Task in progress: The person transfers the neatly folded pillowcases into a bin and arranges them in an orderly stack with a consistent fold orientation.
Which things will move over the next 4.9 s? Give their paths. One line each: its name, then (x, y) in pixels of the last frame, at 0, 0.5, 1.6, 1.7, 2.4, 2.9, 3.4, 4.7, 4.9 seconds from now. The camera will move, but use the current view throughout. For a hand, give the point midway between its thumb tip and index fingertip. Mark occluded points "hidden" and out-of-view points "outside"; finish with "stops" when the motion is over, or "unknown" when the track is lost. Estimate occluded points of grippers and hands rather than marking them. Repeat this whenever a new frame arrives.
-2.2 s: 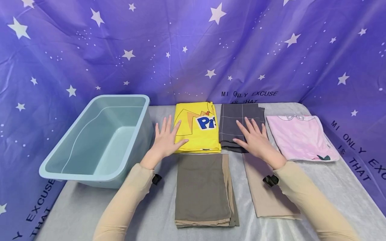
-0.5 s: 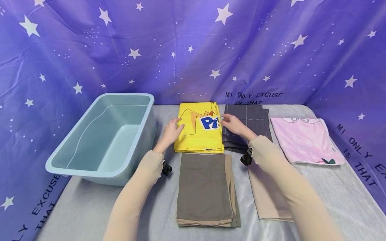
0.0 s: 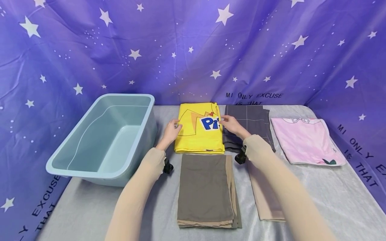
yellow cartoon pillowcase: (200, 128) (200, 128) (200, 127) (200, 127) (199, 126) (199, 124) (199, 122) (208, 120) (207, 122)
left hand: (183, 122) (181, 122) (183, 126) (183, 126) (185, 122) (183, 120) (183, 117) (189, 112) (187, 114)

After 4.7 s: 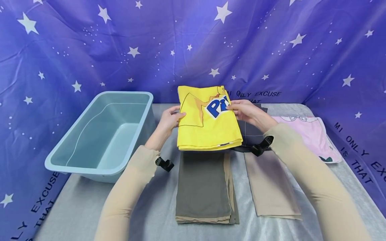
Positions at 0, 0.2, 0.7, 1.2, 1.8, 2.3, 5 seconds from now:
yellow cartoon pillowcase: (207, 118) (206, 119) (202, 125) (190, 127) (174, 123) (157, 125) (103, 126)
left hand: (188, 110) (185, 111) (179, 116) (168, 117) (152, 113) (135, 114) (83, 113)
right hand: (228, 106) (227, 106) (222, 110) (214, 110) (200, 111) (183, 114) (127, 115)

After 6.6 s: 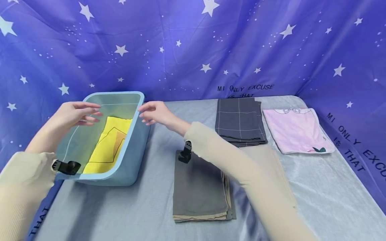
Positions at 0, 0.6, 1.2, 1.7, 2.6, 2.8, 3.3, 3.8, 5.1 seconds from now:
left hand: (100, 107) (137, 100) (170, 100) (192, 103) (211, 112) (214, 116) (218, 119) (222, 122) (221, 125)
right hand: (141, 113) (172, 111) (200, 107) (220, 106) (248, 106) (253, 107) (260, 111) (264, 114) (265, 121)

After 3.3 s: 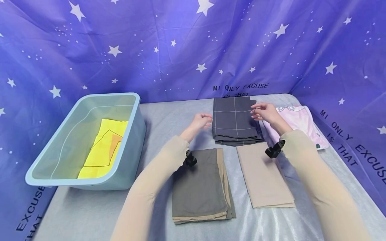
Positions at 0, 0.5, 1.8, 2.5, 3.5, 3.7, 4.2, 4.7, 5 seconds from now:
dark gray checked pillowcase: (236, 120) (236, 120) (237, 121) (236, 120) (235, 120) (235, 119) (231, 119) (227, 119) (224, 118)
left hand: (215, 119) (218, 121) (217, 124) (219, 125) (220, 121) (219, 120) (214, 119) (210, 120) (207, 121)
right hand: (256, 109) (260, 113) (260, 119) (254, 123) (255, 116) (253, 116) (250, 114) (246, 114) (245, 114)

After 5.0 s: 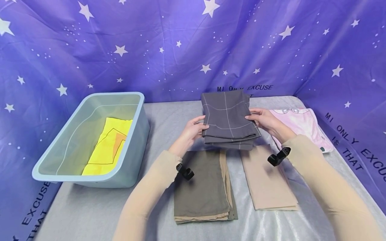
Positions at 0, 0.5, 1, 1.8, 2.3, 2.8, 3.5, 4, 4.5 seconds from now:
dark gray checked pillowcase: (229, 118) (225, 119) (216, 121) (200, 121) (186, 120) (173, 119) (155, 120) (140, 120) (125, 119)
left hand: (211, 121) (205, 124) (196, 126) (177, 128) (161, 129) (147, 127) (127, 128) (111, 127) (92, 126)
right hand: (249, 116) (245, 116) (238, 116) (224, 115) (211, 114) (198, 112) (182, 112) (167, 111) (153, 111)

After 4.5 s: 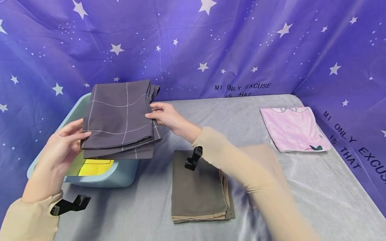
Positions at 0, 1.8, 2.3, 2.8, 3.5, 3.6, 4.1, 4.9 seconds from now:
dark gray checked pillowcase: (121, 119) (89, 128) (87, 130) (86, 131) (103, 147) stops
right hand: (149, 111) (114, 120) (110, 123) (109, 125) (129, 125) (131, 125) (156, 120) (192, 119)

